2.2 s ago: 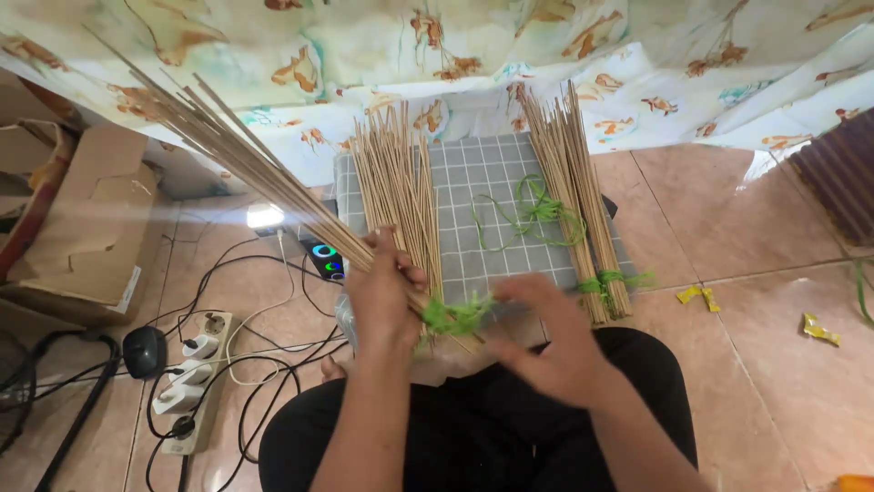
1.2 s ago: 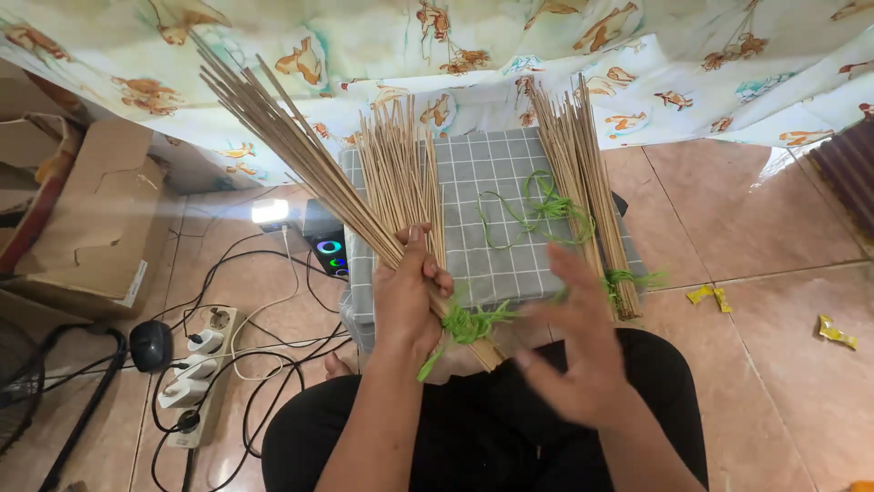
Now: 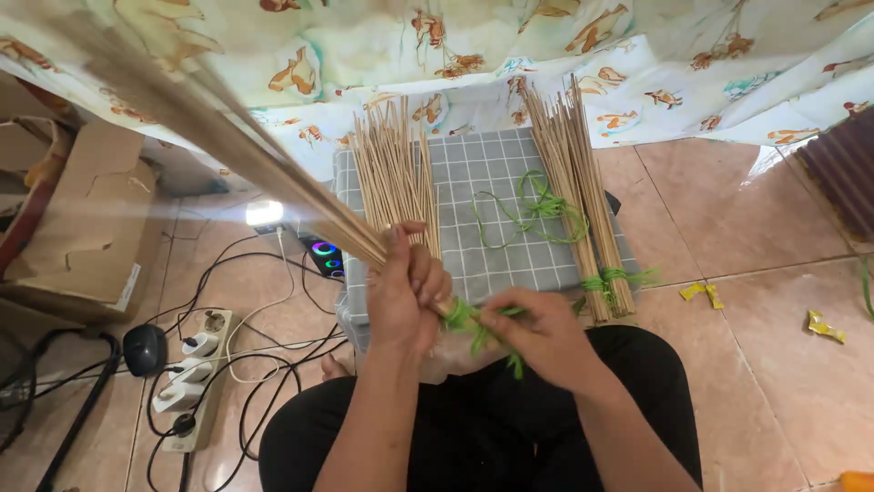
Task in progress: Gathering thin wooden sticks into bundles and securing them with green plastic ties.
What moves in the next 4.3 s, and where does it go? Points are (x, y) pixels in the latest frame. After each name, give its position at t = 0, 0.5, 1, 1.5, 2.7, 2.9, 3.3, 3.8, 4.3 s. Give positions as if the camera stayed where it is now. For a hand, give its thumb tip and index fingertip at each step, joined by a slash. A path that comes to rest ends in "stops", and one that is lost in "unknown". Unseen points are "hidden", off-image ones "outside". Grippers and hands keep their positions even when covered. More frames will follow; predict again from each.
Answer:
bundle of thin wooden sticks: (289, 189) (265, 219) (266, 235) (281, 219) (373, 211) (435, 212) (452, 230) (437, 196) (450, 210)
green plastic tie: (471, 323) (480, 297) (485, 315) (493, 316) (571, 215) stops
left hand: (383, 228)/(415, 227) (345, 236)/(374, 235) (376, 249)/(398, 255) (366, 228)/(394, 239) (432, 238)/(450, 266) (479, 253)/(478, 272) (466, 257)/(439, 230) (441, 237)/(414, 195) (448, 234)/(423, 192)
right hand: (493, 320)/(485, 315) (583, 283)/(603, 253) (473, 344)/(493, 312) (474, 335)/(487, 293) (505, 301)/(520, 263) (480, 360)/(480, 314) (488, 329)/(485, 294) (523, 308)/(531, 270) (509, 318)/(507, 282)

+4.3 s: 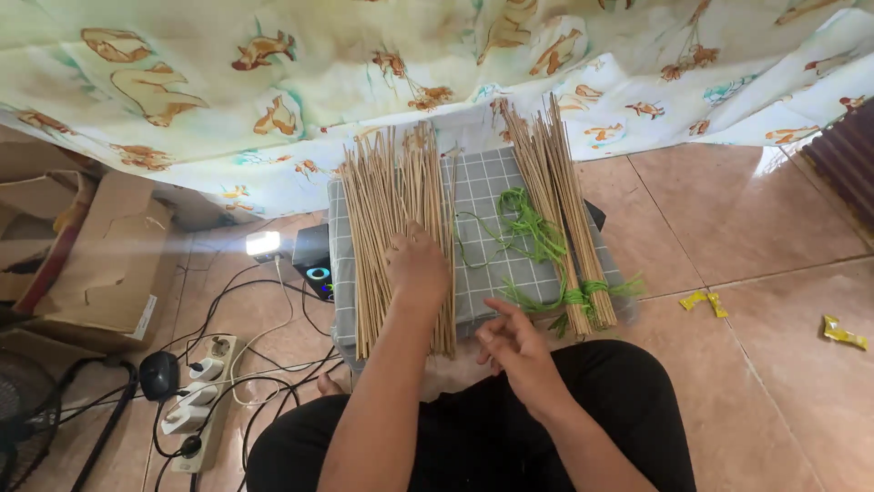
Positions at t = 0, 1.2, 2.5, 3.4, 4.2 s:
bundle of thin wooden sticks: (578, 219) (590, 219) (322, 214) (284, 193) (335, 208)
green plastic tie: (599, 287) (622, 283) (442, 329) (435, 323) (446, 332)
left hand: (431, 259)/(404, 220) (504, 302)/(464, 263) (399, 261)/(404, 241) (410, 257)/(410, 244) (409, 254)/(420, 265)
right hand: (485, 340)/(485, 304) (606, 287)/(636, 260) (464, 341)/(458, 304) (465, 336)/(457, 327) (467, 326)/(452, 321)

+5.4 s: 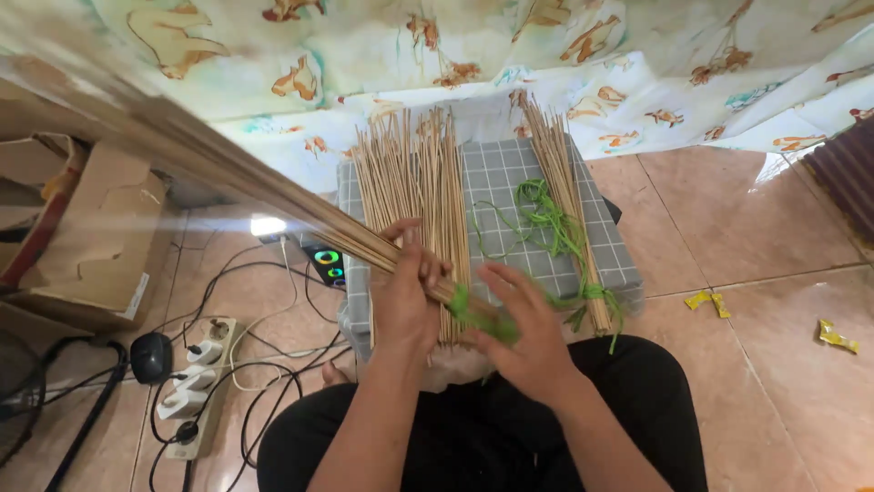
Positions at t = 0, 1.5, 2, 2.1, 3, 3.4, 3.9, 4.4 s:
bundle of thin wooden sticks: (280, 198) (197, 273) (170, 275) (168, 282) (219, 243) (353, 227) (386, 202) (429, 219)
green plastic tie: (474, 313) (647, 261) (852, 270) (835, 266) (587, 207) (629, 100) (676, 438) (667, 101)
left hand: (410, 237)/(415, 223) (277, 235)/(288, 243) (236, 246)/(263, 259) (243, 247)/(266, 259) (290, 232)/(315, 249) (417, 254)/(423, 255) (447, 256)/(446, 250) (455, 262)/(422, 249)
right hand: (464, 335)/(475, 278) (666, 242)/(677, 231) (873, 257)/(868, 251) unknown

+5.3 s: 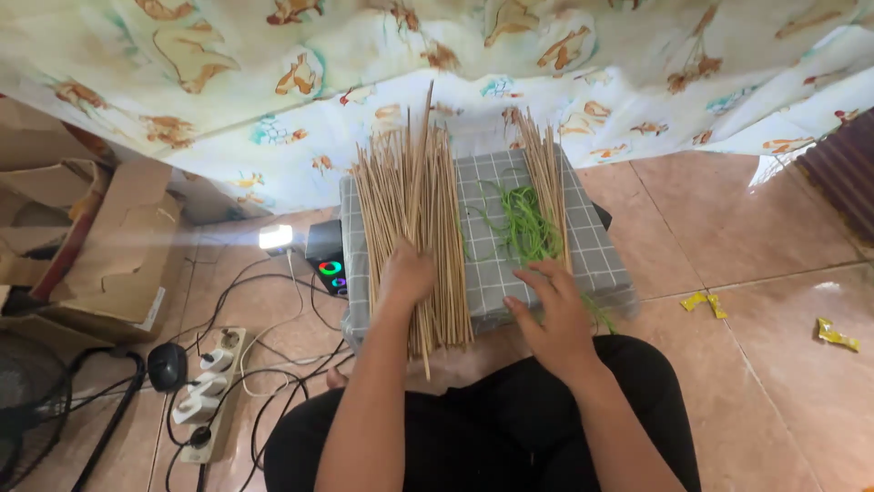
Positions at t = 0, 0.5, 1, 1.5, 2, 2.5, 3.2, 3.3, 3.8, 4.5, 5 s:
bundle of thin wooden sticks: (554, 216) (554, 216) (554, 216) (554, 216) (554, 216) (554, 216) (564, 219) (579, 220) (594, 248) (324, 207) (334, 202)
green plastic tie: (591, 306) (591, 306) (591, 306) (591, 306) (591, 306) (591, 306) (585, 291) (611, 280) (673, 350) (471, 323) (453, 327)
left hand: (422, 254)/(409, 252) (412, 251)/(388, 228) (409, 241)/(407, 245) (408, 247)/(404, 250) (411, 277)/(398, 283) (418, 276)/(411, 267) (435, 272)/(415, 260) (434, 272)/(415, 260) (480, 291)/(472, 281) (416, 261)/(426, 236) (428, 254)/(437, 244)
right hand: (507, 300)/(514, 273) (502, 307)/(506, 282) (484, 323)/(484, 303) (477, 315)/(473, 292) (479, 303)/(472, 284) (436, 310)/(429, 287) (581, 298)/(606, 262) (601, 293)/(622, 256) (657, 377)/(667, 324) (484, 327)/(474, 290) (489, 335)/(491, 300)

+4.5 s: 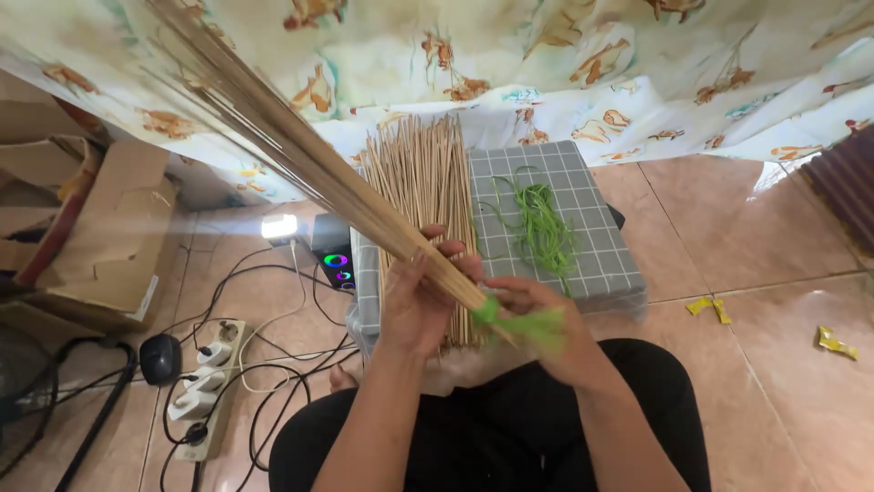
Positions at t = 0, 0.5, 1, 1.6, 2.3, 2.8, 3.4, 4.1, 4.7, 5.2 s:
bundle of thin wooden sticks: (341, 189) (343, 185) (356, 188) (357, 174) (301, 195) (235, 237) (200, 238) (272, 217) (230, 227) (341, 207)
green plastic tie: (498, 317) (469, 324) (462, 336) (451, 337) (467, 319) (446, 289) (422, 277) (470, 308) (648, 244) (575, 169)
left hand: (426, 247)/(435, 222) (436, 240)/(445, 231) (436, 245)/(440, 243) (441, 242)/(446, 244) (404, 230)/(427, 239) (332, 223)/(356, 221) (289, 221)/(297, 214) (348, 218)/(366, 216) (316, 228)/(339, 231) (391, 230)/(418, 254)
right hand: (492, 317)/(483, 279) (496, 324)/(499, 289) (478, 326)/(475, 322) (468, 320)/(465, 324) (526, 272)/(523, 244) (511, 324)/(516, 330) (816, 294)/(803, 285) (473, 316)/(469, 305) (670, 220)/(661, 227) (593, 167)/(589, 151)

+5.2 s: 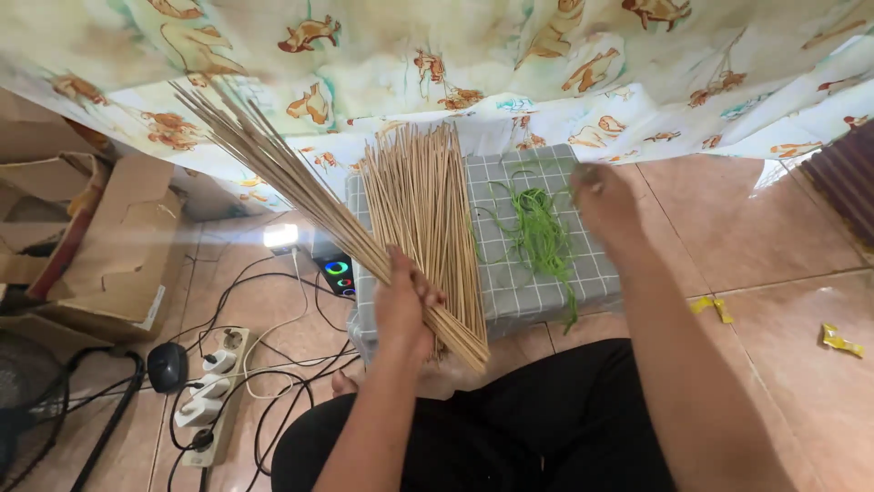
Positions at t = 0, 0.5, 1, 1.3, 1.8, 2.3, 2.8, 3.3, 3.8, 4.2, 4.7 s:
bundle of thin wooden sticks: (339, 228) (414, 252) (422, 273) (418, 249) (413, 239) hidden hidden hidden hidden hidden hidden
green plastic tie: (567, 184) (542, 217) stops
pile of loose wooden sticks: (426, 232) (426, 232) (426, 232) (426, 232) (426, 232) (426, 232) (421, 236) (423, 243) (420, 241) (421, 252) (424, 253)
left hand: (388, 248)/(415, 271) (450, 277)/(477, 298) (437, 272)/(444, 289) (432, 245)/(428, 262) (415, 247)/(389, 210) (434, 251)/(413, 246) (402, 269)/(376, 265) (414, 276)/(405, 277) (403, 276)/(399, 277) (398, 268)/(386, 264) (407, 276)/(375, 258)
right hand: (585, 181)/(581, 166) (504, 354)/(510, 294) (495, 335)/(498, 296) (500, 323)/(502, 289) (478, 347)/(488, 295) (474, 354)/(478, 302) (460, 337)/(470, 294) (457, 333)/(460, 294) (472, 322)/(463, 304) (477, 325)/(487, 298) (478, 339)/(485, 301)

